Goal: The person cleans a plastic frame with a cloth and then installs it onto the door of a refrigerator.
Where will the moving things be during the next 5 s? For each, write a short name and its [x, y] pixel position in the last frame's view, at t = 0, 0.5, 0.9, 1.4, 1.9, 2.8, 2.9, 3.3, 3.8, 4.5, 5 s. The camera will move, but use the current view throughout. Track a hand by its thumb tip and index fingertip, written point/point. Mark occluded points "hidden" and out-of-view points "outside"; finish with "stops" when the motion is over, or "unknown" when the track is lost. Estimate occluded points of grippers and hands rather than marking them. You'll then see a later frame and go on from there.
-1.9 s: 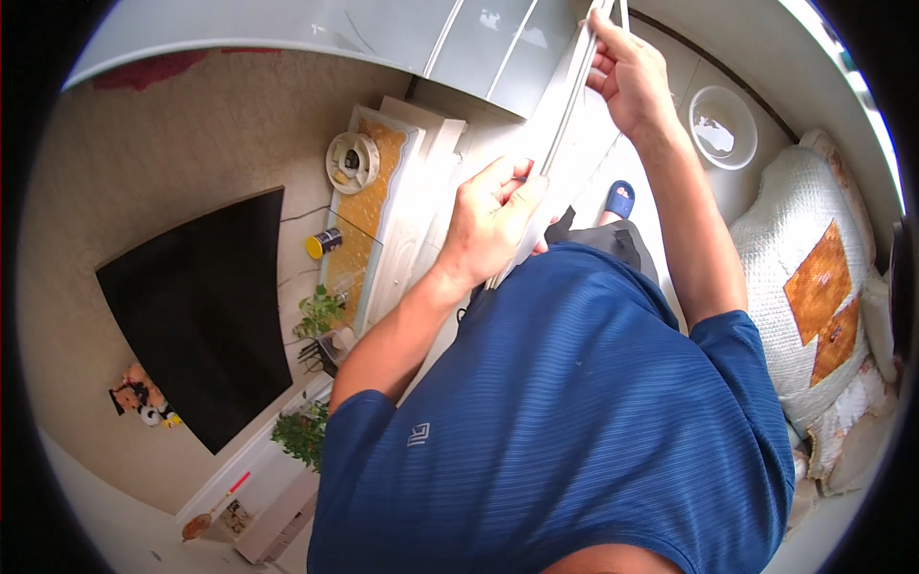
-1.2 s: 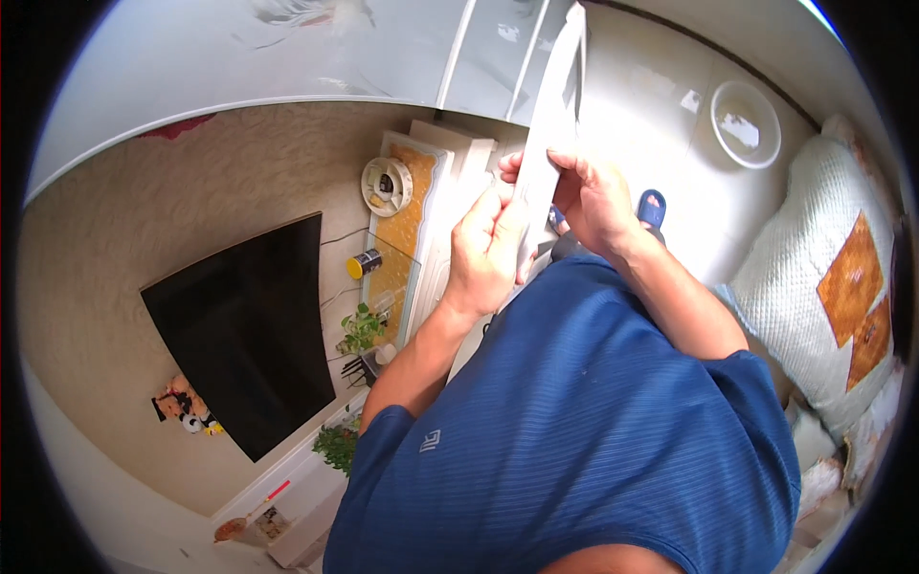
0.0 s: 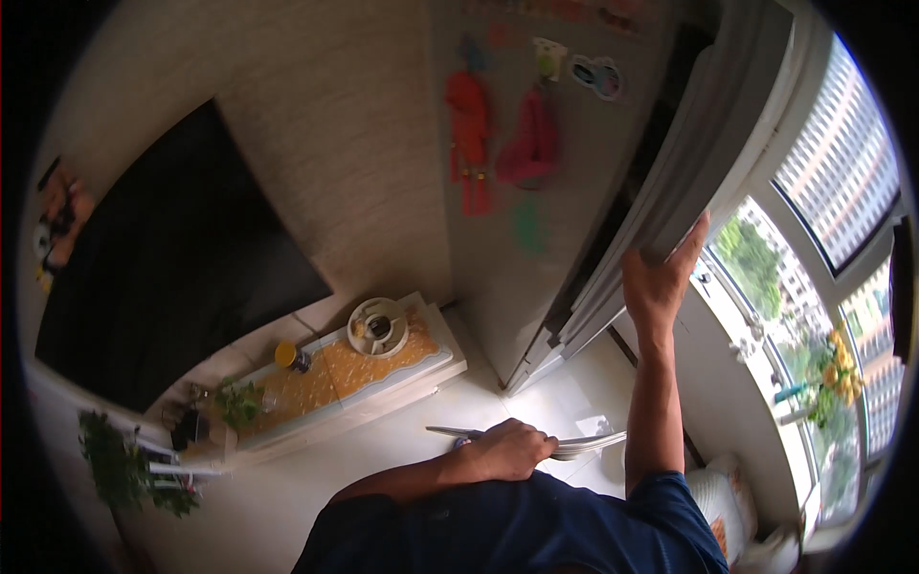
grey plastic door gasket frame: [572, 446] [601, 468] [689, 451] [795, 361] [795, 317] [808, 277] [808, 273] [832, 233] [842, 155] [847, 153] [840, 151]
refrigerator door with shelves: [696, 158] [781, 270] [777, 289] [791, 247] [810, 218] [827, 225] stops
left hand: [539, 452]/[544, 448] [578, 462]/[583, 459] [669, 442]/[680, 438] [766, 332]/[783, 327] [768, 273]/[785, 272] [802, 249]/[810, 242] [800, 244]/[809, 236] [774, 188]/[776, 180] [783, 99]/[780, 79] [787, 91]/[797, 90] [780, 87]/[794, 89]
right hand: [645, 249]/[703, 214] [789, 374]/[794, 359] [826, 352]/[826, 340] [825, 324]/[823, 316] [840, 298]/[846, 299] [816, 345]/[813, 337] [820, 345]/[822, 336] [869, 304]/[872, 297] [887, 241]/[889, 237] [886, 224]/[891, 224] [876, 215]/[881, 217]

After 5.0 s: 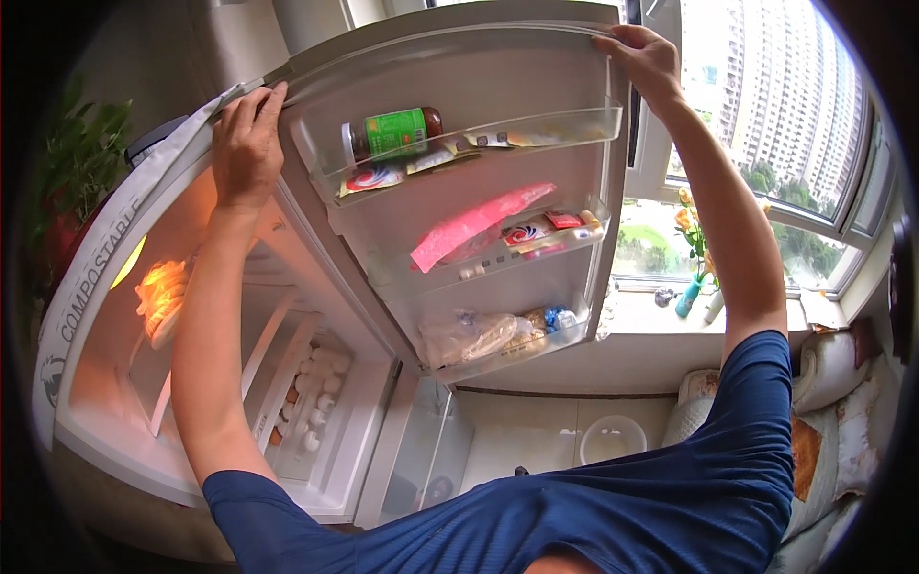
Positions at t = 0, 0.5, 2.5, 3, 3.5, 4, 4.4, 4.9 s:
grey plastic door gasket frame: [438, 43] [433, 52] [430, 42] [410, 53] [411, 51] [438, 47] [460, 42] [529, 34]
left hand: [265, 113]/[284, 83] [273, 118]/[289, 91] [263, 124]/[284, 91] [290, 101]/[278, 86] [335, 82]/[304, 52] [416, 57]/[365, 29] [458, 42]/[414, 28] [534, 36]/[489, 30]
right hand: [597, 38]/[610, 30] [582, 51]/[596, 45] [566, 31]/[574, 16] [569, 30]/[562, 15] [562, 27]/[555, 10] [555, 28]/[552, 10] [552, 32]/[555, 12] [546, 28]/[549, 12]

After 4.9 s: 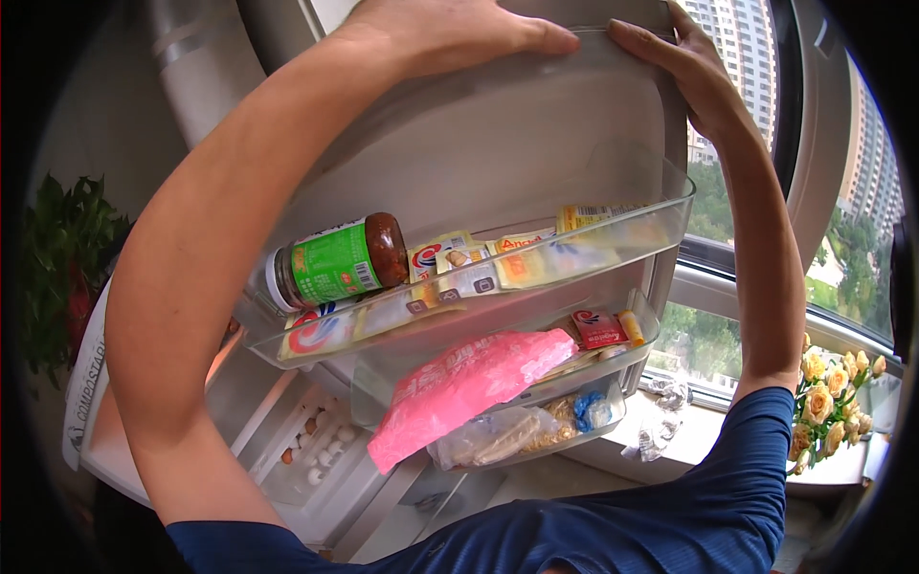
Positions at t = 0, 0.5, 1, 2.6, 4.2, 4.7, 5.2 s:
grey plastic door gasket frame: [582, 40] [623, 47] [646, 50] [666, 200] [633, 244] [616, 252] [613, 285]
left hand: [583, 47]/[503, 37] [623, 48]/[553, 29] [653, 49]/[584, 30] [700, 84]/[619, 37] unknown
right hand: [612, 28]/[620, 1] [658, 47]/[631, 2] [669, 58]/[636, 12] [666, 193]/[667, 143] [646, 292]/[660, 261] [641, 312]/[649, 292] [633, 329]/[641, 304]

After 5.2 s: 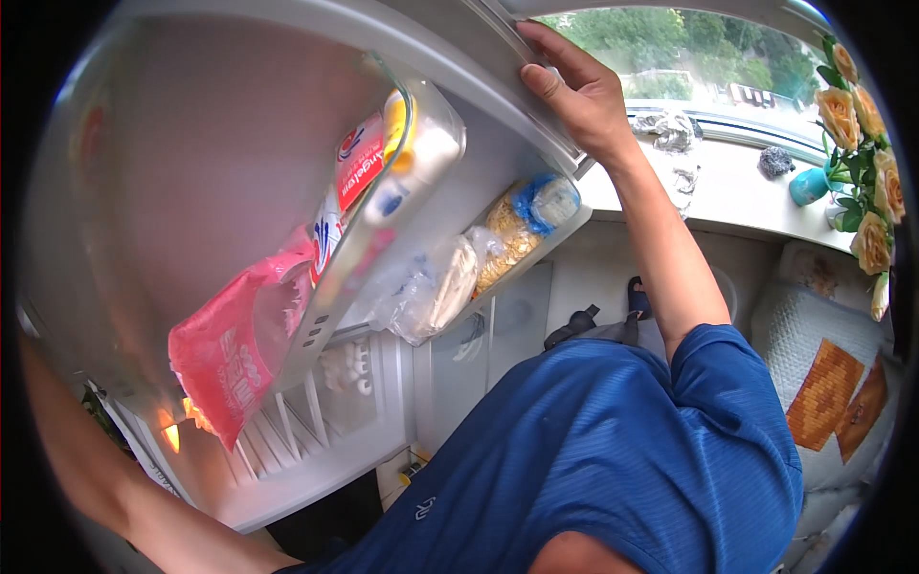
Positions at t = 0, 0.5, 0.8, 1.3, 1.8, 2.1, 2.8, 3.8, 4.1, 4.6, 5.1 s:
grey plastic door gasket frame: [452, 36] [494, 62] [499, 60] [461, 39] [444, 32] [451, 46] [452, 52] [492, 63] [358, 11] hidden [72, 337]
right hand: [524, 77]/[526, 34] [549, 98]/[548, 55] [560, 116]/[554, 74] [555, 125]/[557, 77] [564, 130]/[565, 82] [572, 140]/[566, 92] [575, 154]/[565, 102] [578, 164]/[587, 138] [607, 177]/[607, 171] unknown

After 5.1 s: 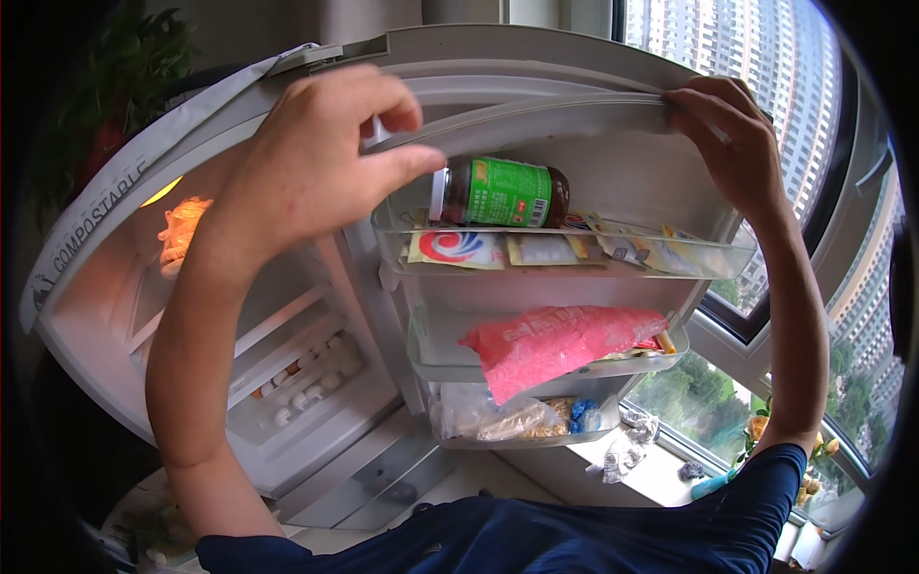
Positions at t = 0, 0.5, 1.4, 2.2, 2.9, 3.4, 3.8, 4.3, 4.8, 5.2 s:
grey plastic door gasket frame: [538, 112] [509, 116] [504, 70] [419, 74] [401, 78] [397, 73] [444, 72] [457, 71] [460, 73] [493, 73]
left hand: [420, 153]/[402, 125] [354, 154]/[350, 140] [369, 77]/[323, 69] [377, 73]/[339, 69] [351, 100]/[341, 84] [359, 76]/[345, 62] [365, 70]/[354, 59] [389, 68]/[345, 60] stops
right hand: [683, 113]/[675, 99] [683, 113]/[676, 95] [657, 93]/[654, 57] [422, 67]/[442, 34] [405, 70]/[421, 30] [399, 66]/[415, 26] [477, 69]/[486, 28] [475, 70]/[487, 32] [478, 72]/[487, 30] [537, 82]/[506, 31]

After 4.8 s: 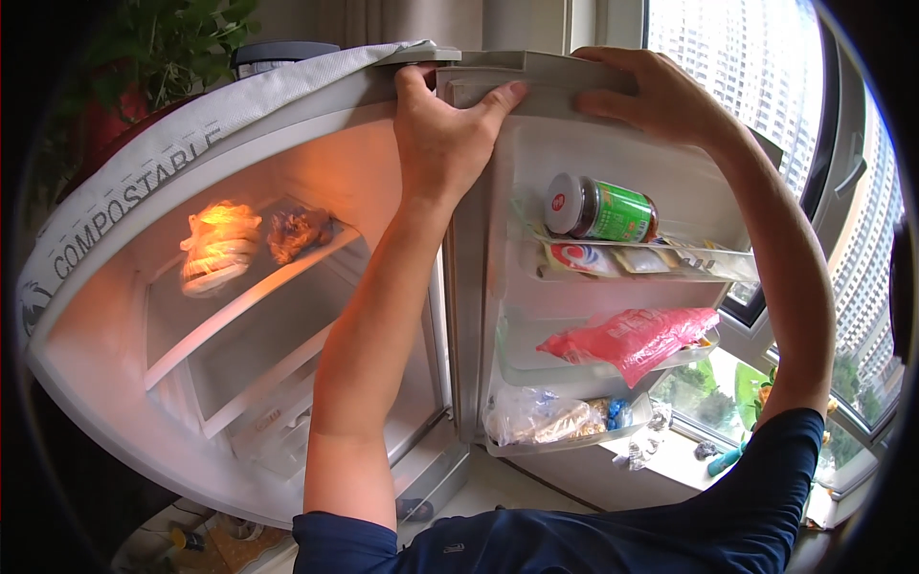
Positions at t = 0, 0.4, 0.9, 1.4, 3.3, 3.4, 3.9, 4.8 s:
grey plastic door gasket frame: [567, 103] [594, 108] [602, 109] [614, 112] hidden hidden [476, 320] [600, 111]
right hand: [586, 106]/[580, 65] [626, 121]/[596, 69] [644, 122]/[612, 70] [665, 123]/[645, 78] unknown

